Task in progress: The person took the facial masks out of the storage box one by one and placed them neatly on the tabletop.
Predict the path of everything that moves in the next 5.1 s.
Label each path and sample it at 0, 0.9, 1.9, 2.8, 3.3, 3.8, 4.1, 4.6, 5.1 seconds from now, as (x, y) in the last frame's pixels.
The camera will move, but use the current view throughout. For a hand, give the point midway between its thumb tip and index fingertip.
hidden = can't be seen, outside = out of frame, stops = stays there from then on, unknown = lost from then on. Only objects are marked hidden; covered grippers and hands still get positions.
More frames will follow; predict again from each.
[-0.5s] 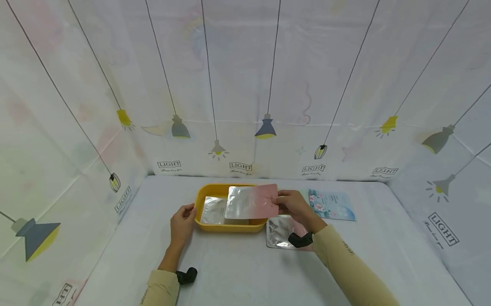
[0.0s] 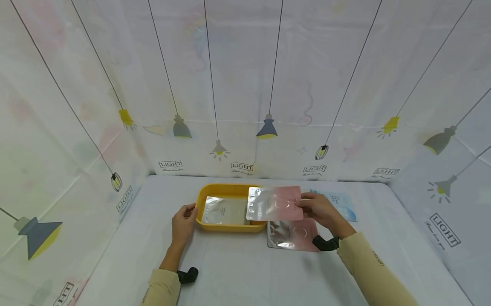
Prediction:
pink and silver facial mask packet: (275, 204) (314, 215) (343, 232) stops
right hand: (300, 198) (339, 210) (366, 227) (373, 233) (360, 222) (339, 208) (325, 202) (299, 191) (278, 187)

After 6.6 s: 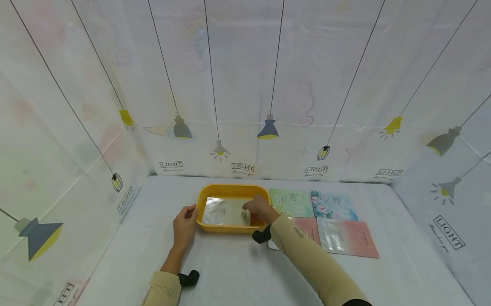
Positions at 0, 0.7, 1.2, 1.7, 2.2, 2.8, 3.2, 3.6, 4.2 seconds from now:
cream facial mask packet: (227, 212) (225, 211) (226, 209) (229, 204) (240, 200) (260, 202) (276, 212) (293, 231) (302, 264)
right hand: (252, 206) (249, 208) (249, 201) (252, 197) (265, 193) (287, 196) (302, 204) (319, 221) (328, 253)

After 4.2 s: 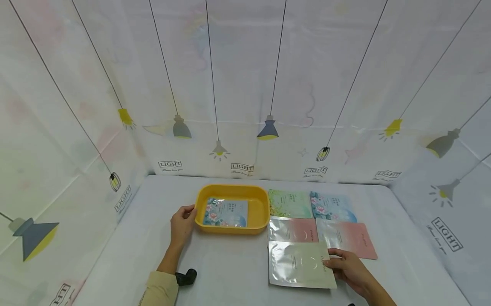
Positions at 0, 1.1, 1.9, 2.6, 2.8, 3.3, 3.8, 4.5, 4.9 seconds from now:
right hand: (327, 254) (331, 262) (312, 211) (289, 190) (284, 187) (268, 187) (254, 193) (249, 206) (247, 206)

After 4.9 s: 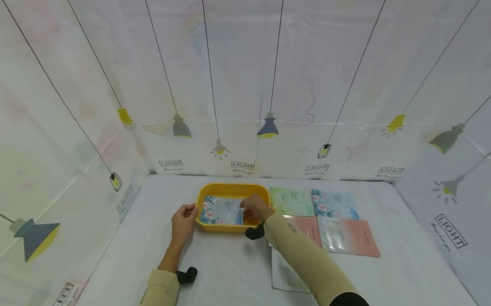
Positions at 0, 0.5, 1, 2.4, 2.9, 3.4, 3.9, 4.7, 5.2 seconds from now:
blue floral facial mask packet: (222, 211) (223, 210) (222, 209) (234, 198) (244, 199) (259, 200) (281, 209) (326, 233) (351, 260)
right hand: (248, 205) (244, 206) (242, 204) (255, 190) (266, 191) (282, 194) (308, 200) (349, 226) (374, 251)

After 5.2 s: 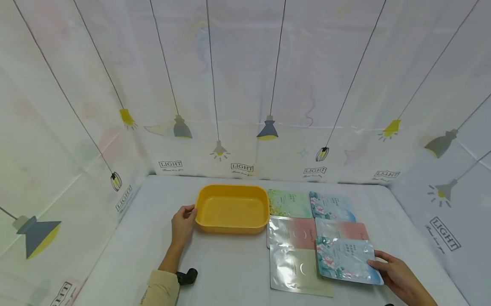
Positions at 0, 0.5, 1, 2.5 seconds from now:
blue floral facial mask packet: (348, 260) (355, 274) stops
right hand: (370, 253) (377, 269) (383, 274) unknown

